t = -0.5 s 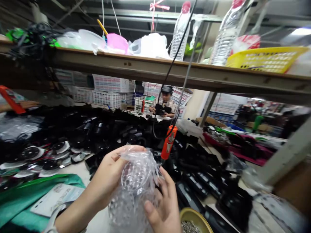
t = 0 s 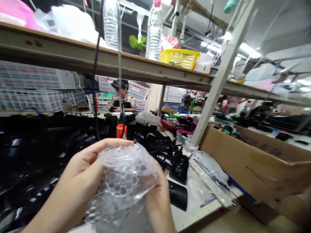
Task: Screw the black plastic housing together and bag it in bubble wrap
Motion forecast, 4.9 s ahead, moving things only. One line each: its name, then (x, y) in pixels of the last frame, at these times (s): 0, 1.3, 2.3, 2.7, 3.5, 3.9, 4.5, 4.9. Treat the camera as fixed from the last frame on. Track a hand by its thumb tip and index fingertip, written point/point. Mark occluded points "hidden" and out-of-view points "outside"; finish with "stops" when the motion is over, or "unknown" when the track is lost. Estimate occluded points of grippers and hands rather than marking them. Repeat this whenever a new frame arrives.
clear bubble wrap bag: (124, 191) (209, 152) (201, 157) (220, 162) (198, 181) (196, 182) (197, 181) (194, 188)
black plastic housing shell: (177, 195) (177, 195) (177, 195) (177, 195) (177, 195) (177, 195) (170, 171) (150, 179)
left hand: (122, 157)/(127, 146) (202, 123)/(202, 127) (202, 128)/(196, 137) (221, 128)/(220, 131) (176, 179)/(174, 172) (165, 174)/(167, 172) (170, 180)/(174, 162) (169, 182)/(174, 178)
right hand: (145, 170)/(140, 154) (234, 130)/(231, 127) (202, 165)/(211, 148) (244, 136)/(240, 133) (207, 178)/(201, 170) (193, 185)/(188, 177) (201, 182)/(197, 177) (182, 199)/(176, 192)

